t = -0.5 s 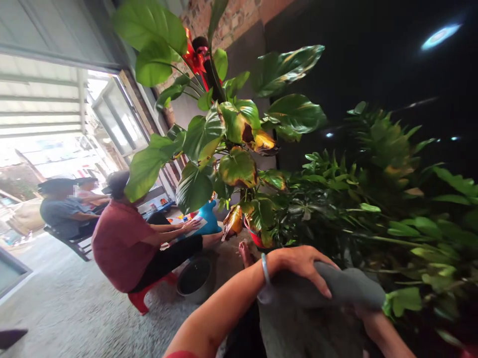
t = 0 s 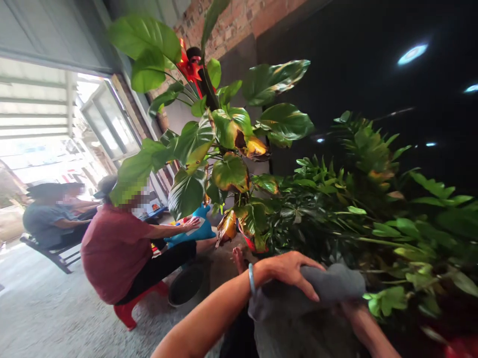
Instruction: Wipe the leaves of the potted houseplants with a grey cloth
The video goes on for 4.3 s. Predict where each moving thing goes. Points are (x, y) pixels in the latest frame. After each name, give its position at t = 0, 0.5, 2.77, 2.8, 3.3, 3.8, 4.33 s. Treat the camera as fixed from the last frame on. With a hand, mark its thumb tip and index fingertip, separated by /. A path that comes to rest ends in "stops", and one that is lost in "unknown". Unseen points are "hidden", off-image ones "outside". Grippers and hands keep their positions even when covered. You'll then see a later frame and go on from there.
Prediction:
grey cloth: (317, 288) (304, 272) (265, 255) (267, 262) (280, 306) (263, 261) (296, 264)
left hand: (324, 299)/(331, 271) (310, 284)/(315, 257) (275, 249)/(269, 229) (277, 262)/(273, 240) (281, 333)/(281, 296) (274, 261)/(274, 237) (304, 279)/(303, 249)

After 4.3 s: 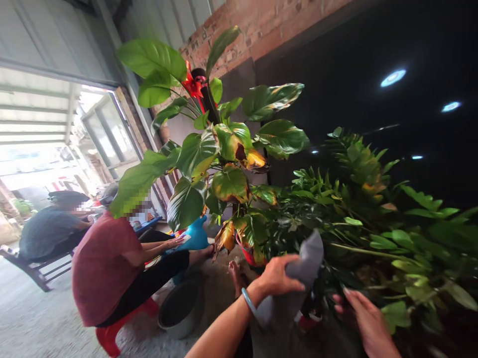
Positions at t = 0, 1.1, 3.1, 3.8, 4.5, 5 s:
grey cloth: (297, 278) (303, 309) (295, 300) (297, 238) (313, 304) (314, 312)
left hand: (305, 295)/(303, 262) (307, 326)/(310, 289) (296, 325)/(294, 289) (307, 247)/(300, 218) (314, 319)/(320, 287) (314, 329)/(324, 298)
right hand: (337, 288)/(343, 295) (334, 291)/(341, 296) (337, 293)/(344, 294) (341, 293)/(347, 295) (345, 294)/(350, 298) (345, 296)/(354, 297)

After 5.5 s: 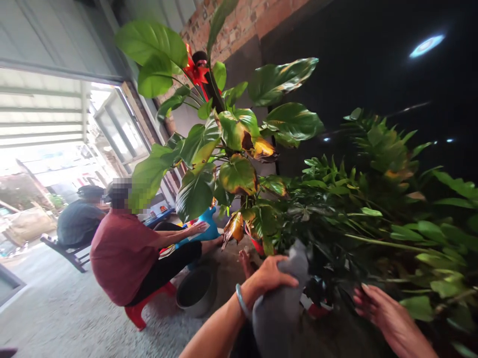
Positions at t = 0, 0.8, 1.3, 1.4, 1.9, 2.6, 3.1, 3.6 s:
grey cloth: (282, 293) (263, 285) (290, 288) (284, 285) (306, 264) (326, 299) (316, 305) (315, 301)
left hand: (296, 279)/(292, 259) (280, 271)/(277, 254) (301, 292)/(296, 268) (297, 272)/(288, 251) (319, 269)/(311, 239) (329, 315)/(332, 281) (322, 312)/(327, 279) (323, 308)/(326, 276)
right hand: (356, 288)/(363, 287) (358, 286)/(364, 285) (358, 287)/(364, 286) (357, 285)/(363, 286) (358, 285)/(364, 286) (364, 285)/(368, 288) (368, 283)/(374, 287) (362, 285)/(367, 289)

